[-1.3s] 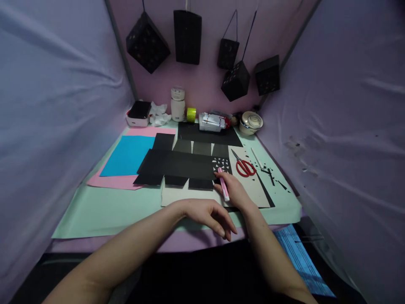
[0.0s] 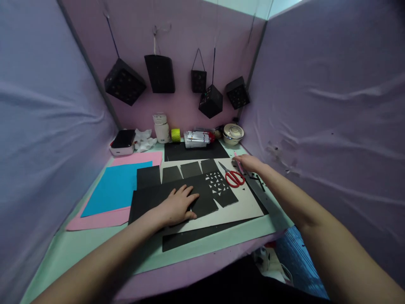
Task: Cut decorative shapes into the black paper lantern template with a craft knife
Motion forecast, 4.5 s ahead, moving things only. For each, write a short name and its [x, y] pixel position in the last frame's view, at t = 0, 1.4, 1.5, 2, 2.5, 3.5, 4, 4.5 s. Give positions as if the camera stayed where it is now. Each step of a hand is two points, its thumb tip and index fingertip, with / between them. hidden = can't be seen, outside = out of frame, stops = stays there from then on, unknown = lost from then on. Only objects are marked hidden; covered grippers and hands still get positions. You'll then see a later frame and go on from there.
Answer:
pink craft knife: [239, 166] hidden hidden hidden [229, 169] stops
white pen: hidden [242, 156] [243, 158] [232, 160] [223, 164] [211, 173] [222, 170] [212, 172]
left hand: [195, 218]/[199, 196] [184, 183]/[181, 187] [180, 182]/[182, 181] [182, 187]/[184, 183] [185, 188]/[184, 180] [192, 198]/[194, 189] stops
right hand: [242, 163]/[234, 159] [229, 153]/[234, 159] [228, 152]/[234, 158] [217, 157]/[221, 160] [211, 164]/[213, 165] [203, 175]/[202, 179] [212, 167]/[210, 170] [204, 175]/[204, 179]

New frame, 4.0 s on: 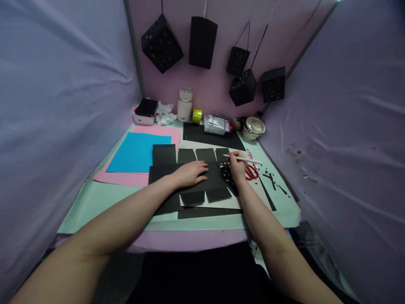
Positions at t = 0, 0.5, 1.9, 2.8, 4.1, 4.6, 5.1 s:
white pen: [242, 159] [230, 159] stops
right hand: [232, 154]/[229, 157] [222, 160]/[221, 164] stops

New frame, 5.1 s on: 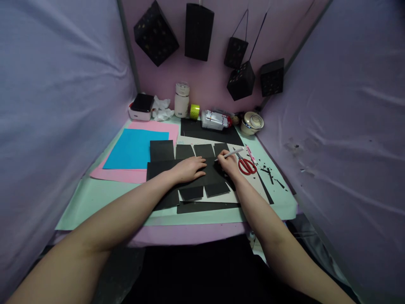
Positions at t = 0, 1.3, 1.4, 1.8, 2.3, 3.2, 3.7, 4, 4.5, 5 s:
right hand: [221, 156]/[220, 160] [221, 147]/[223, 150] [220, 151]/[221, 152] [220, 158]/[221, 159] [218, 158]/[219, 158] [219, 158]/[220, 158] [220, 158]/[221, 158] stops

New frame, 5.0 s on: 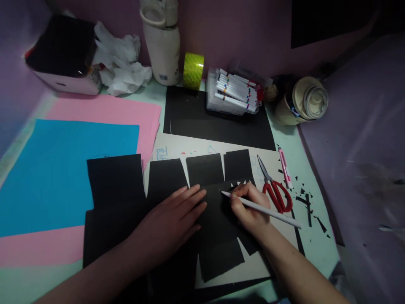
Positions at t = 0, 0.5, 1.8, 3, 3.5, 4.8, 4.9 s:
white pen: [261, 209] [261, 210] [262, 213] [283, 209] [292, 220] [298, 218] [294, 217]
left hand: [201, 224]/[207, 206] [200, 224]/[207, 206] [200, 224]/[207, 205] [199, 223]/[205, 203] [198, 224]/[205, 214] [197, 218]/[203, 208] [197, 218]/[204, 208]
right hand: [232, 197]/[236, 201] [231, 198]/[236, 203] [231, 198]/[237, 204] [258, 187]/[260, 184] [261, 194]/[261, 195] [270, 191]/[275, 187] [262, 193]/[265, 189]

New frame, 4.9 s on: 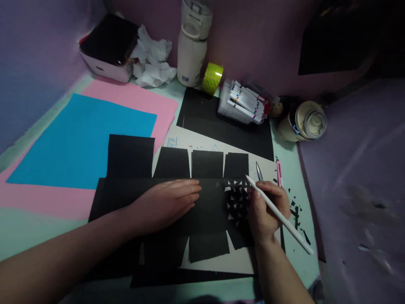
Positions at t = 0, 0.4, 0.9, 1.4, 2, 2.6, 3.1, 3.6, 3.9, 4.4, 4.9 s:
white pen: [279, 215] [262, 190] [246, 194] [246, 193] [245, 193] [245, 193] [244, 194] [246, 195] [247, 196] [251, 196] [244, 197]
right hand: [254, 191]/[258, 188] [231, 184]/[230, 191] [223, 185]/[220, 188] [222, 184]/[220, 189] [222, 183]/[219, 189] [222, 183]/[220, 188] [221, 184]/[218, 189] [222, 185]/[221, 192] [222, 186]/[222, 192] [225, 186]/[223, 191] [219, 187]/[218, 192]

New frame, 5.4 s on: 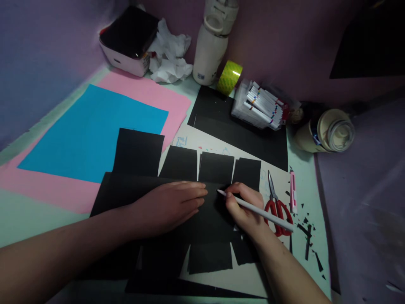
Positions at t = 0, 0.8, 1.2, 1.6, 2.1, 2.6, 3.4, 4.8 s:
white pen: [256, 209] [259, 209] [258, 208] [257, 210] [255, 210] [255, 211] [278, 224] [259, 232]
right hand: [229, 195]/[227, 200] [231, 193]/[230, 197] [229, 193]/[229, 197] [228, 195]/[228, 201] [227, 196]/[226, 201] [227, 195]/[226, 201] [249, 197]/[247, 197] [228, 207]/[227, 210]

